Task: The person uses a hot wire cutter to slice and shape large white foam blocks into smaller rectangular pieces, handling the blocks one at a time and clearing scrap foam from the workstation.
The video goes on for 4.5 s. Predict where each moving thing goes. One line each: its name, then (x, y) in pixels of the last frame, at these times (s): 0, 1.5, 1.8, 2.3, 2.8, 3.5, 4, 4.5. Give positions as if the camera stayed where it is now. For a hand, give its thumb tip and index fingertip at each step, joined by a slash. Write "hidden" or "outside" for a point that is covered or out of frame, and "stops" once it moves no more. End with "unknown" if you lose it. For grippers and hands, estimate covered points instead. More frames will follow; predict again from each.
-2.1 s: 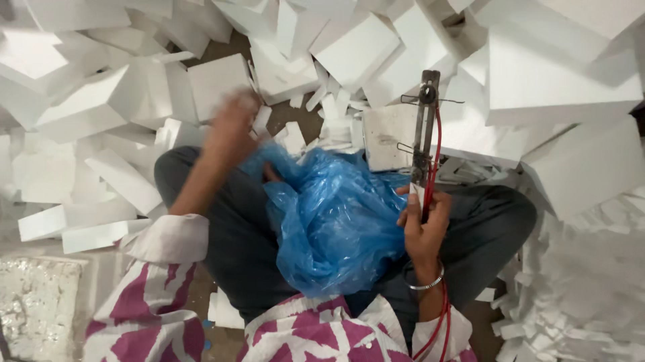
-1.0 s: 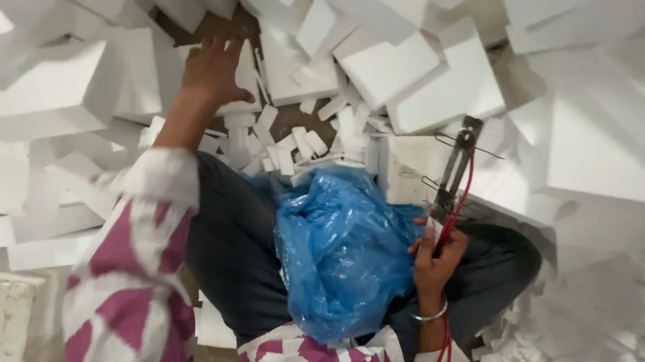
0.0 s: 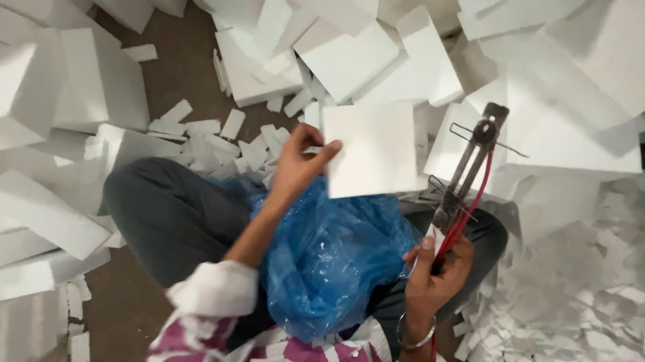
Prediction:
hot wire cutter with red cable: (468, 176) (402, 168) (391, 167) (377, 170) (361, 170) (361, 168) (450, 163) (491, 174)
square white foam block: (370, 148) (362, 151) (360, 151) (359, 155) (354, 154) (360, 151) (371, 167) (359, 153)
left hand: (335, 146)/(320, 145) (334, 166)/(322, 123) (334, 164)/(323, 123) (334, 166)/(322, 126) (333, 166)/(321, 124) (337, 161)/(322, 127) (341, 153)/(336, 122) (323, 130)/(322, 120)
right hand: (428, 240)/(442, 234) (392, 217)/(401, 211) (380, 219)/(391, 212) (368, 223)/(383, 214) (354, 224)/(365, 214) (355, 221)/(364, 214) (414, 221)/(429, 216) (433, 223)/(454, 217)

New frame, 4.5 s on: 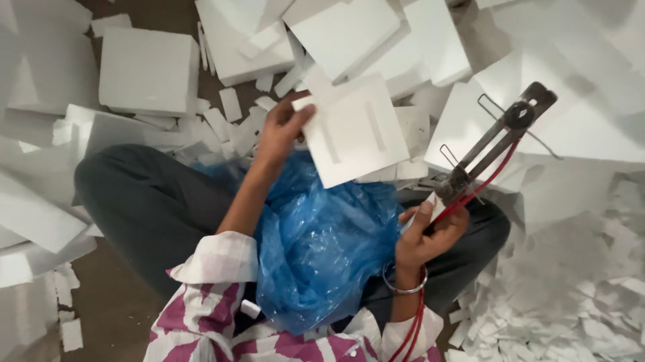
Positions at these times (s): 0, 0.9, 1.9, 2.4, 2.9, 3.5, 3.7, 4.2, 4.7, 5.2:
hot wire cutter with red cable: (488, 151) (394, 139) (366, 143) (353, 143) (337, 144) (346, 142) (429, 118) (419, 120) (405, 117) (407, 113)
square white foam block: (352, 130) (347, 130) (346, 129) (345, 127) (343, 128) (342, 128) (315, 132) hidden hidden hidden
left hand: (313, 106)/(312, 96) (325, 139)/(297, 85) (316, 146)/(292, 97) (315, 145)/(291, 95) (314, 146)/(289, 95) (314, 144)/(289, 95) (288, 147)/(264, 90) (66, 190)/(21, 165) (221, 44)/(188, 43) (212, 44)/(219, 56)
right hand: (427, 203)/(449, 197) (384, 204)/(399, 196) (360, 200)/(372, 190) (348, 202)/(361, 191) (336, 205)/(347, 195) (341, 210)/(354, 199) (396, 191)/(410, 188) (399, 180)/(408, 180) (393, 172)/(397, 180) (393, 167)/(398, 176)

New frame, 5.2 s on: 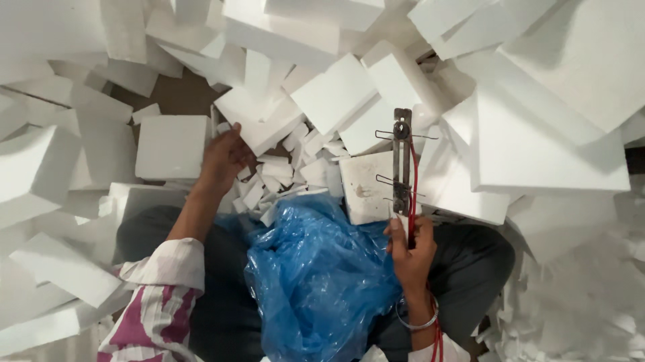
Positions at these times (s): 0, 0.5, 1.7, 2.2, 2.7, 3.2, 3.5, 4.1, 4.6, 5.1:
hot wire cutter with red cable: (402, 169) (420, 178) (414, 206) (400, 203) (389, 205) (366, 209) (354, 211) (402, 201) (470, 192) (435, 134)
square white foam block: (258, 119) (231, 159) (374, 193) (372, 192) (371, 193) (370, 193) (370, 193) (368, 190) (352, 201) (363, 198)
left hand: (234, 127)/(241, 135) (194, 180)/(201, 165) (340, 217)/(323, 178) (340, 217)/(322, 178) (337, 218)/(320, 178) (338, 218)/(318, 179) (338, 219)/(318, 180) (337, 215)/(320, 180) (338, 183)/(336, 152) (345, 188)/(364, 170)
right hand: (395, 220)/(401, 228) (406, 232)/(411, 230) (412, 264)/(420, 257) (402, 259)/(410, 250) (388, 259)/(398, 251) (365, 264)/(374, 255) (357, 265)/(365, 255) (388, 271)/(396, 274) (430, 264)/(448, 263) (396, 209)/(408, 200)

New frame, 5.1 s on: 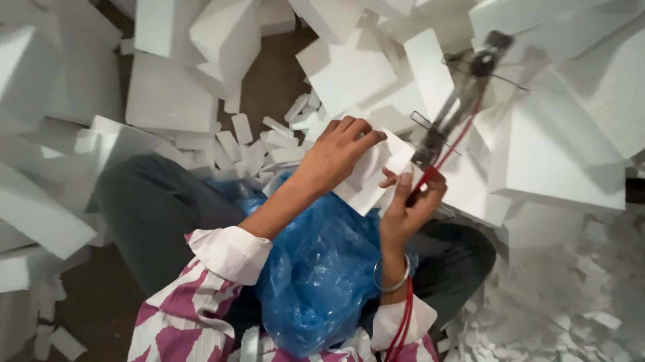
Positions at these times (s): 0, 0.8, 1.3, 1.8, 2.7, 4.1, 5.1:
hot wire cutter with red cable: (457, 109) (446, 120) (450, 122) (443, 122) (437, 125) (436, 131) (446, 135)
square white foam block: (368, 166) (363, 166) (364, 162) (366, 160) (351, 155) (355, 162) (359, 162)
left hand: (359, 149)/(382, 134) (356, 150)/(356, 141) (363, 164)/(360, 136) (370, 169)/(364, 137) (373, 172)/(377, 149) (356, 165)/(377, 151) (364, 169)/(371, 146)
right hand: (406, 174)/(418, 168) (400, 179)/(411, 174) (402, 179)/(414, 173) (399, 177)/(412, 171) (383, 177)/(397, 174) (382, 181)/(397, 179) (390, 184)/(403, 180)

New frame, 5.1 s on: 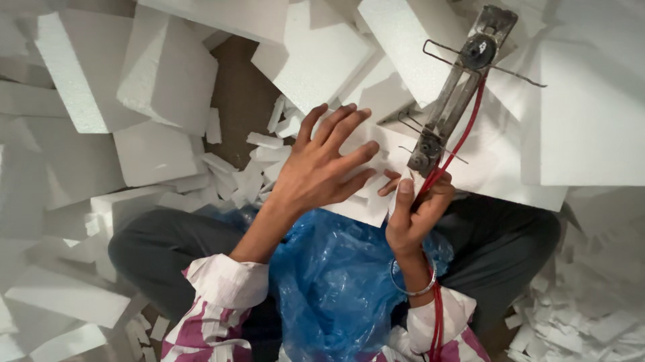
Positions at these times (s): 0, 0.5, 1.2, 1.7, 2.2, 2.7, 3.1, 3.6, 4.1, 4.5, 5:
hot wire cutter with red cable: (460, 99) (462, 95) (440, 97) (473, 143) (433, 159) (410, 165) (406, 170) (384, 175) (359, 179) (348, 184) (419, 145)
square white foam block: (361, 169) (361, 169) (352, 174) (343, 154) (358, 157) (366, 160) (365, 162) (359, 161) (358, 162) (357, 162) (315, 163)
left hand: (370, 173)/(367, 147) (384, 179)/(379, 150) (315, 152)/(293, 114) (307, 176)/(287, 147) (327, 184)/(309, 164) (337, 190)/(317, 159) (337, 191)/(314, 159) (332, 192)/(305, 150) (332, 194)/(303, 152) (332, 194)/(302, 153) (278, 186)/(261, 153)
right hand: (406, 182)/(421, 172) (404, 180)/(420, 174) (403, 183)/(419, 171) (438, 234)/(454, 221) (432, 240)/(444, 229) (420, 229)/(428, 219) (416, 228)/(424, 216) (390, 229)/(399, 220) (370, 237)/(380, 227) (363, 238)/(373, 227) (404, 228)/(416, 222)

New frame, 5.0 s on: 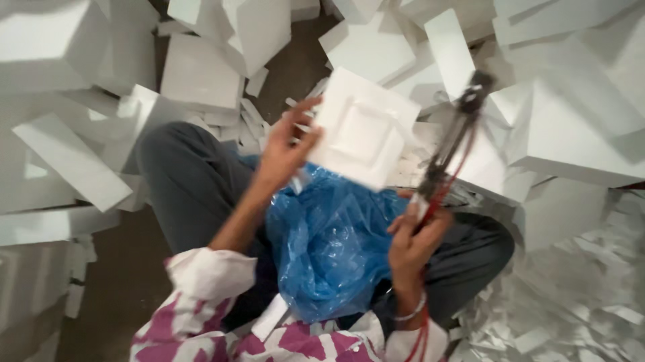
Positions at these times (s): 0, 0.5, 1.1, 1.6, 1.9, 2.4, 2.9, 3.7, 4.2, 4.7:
hot wire cutter with red cable: (453, 144) (447, 143) (459, 147) (452, 163) (432, 154) (419, 153) (406, 156) (377, 153) (452, 148) (461, 123)
square white foam block: (256, 28) (256, 28) (280, 43) (389, 141) (390, 141) (389, 142) (389, 141) (388, 140) (388, 148) (388, 155)
left hand: (324, 133)/(320, 100) (231, 24)/outside (251, 68)/(233, 77) (360, 156)/(344, 120) (362, 156)/(346, 114) (362, 156)/(346, 114) (358, 156)/(347, 116) (356, 155)/(344, 114) (354, 148)/(353, 119) (350, 159)/(330, 129)
right hand: (413, 207)/(423, 207) (418, 198)/(426, 199) (424, 197)/(432, 198) (426, 220)/(441, 216) (417, 209)/(429, 204) (411, 205)/(422, 198) (396, 205)/(410, 198) (368, 204)/(379, 194) (411, 211)/(431, 199) (424, 183)/(436, 178)

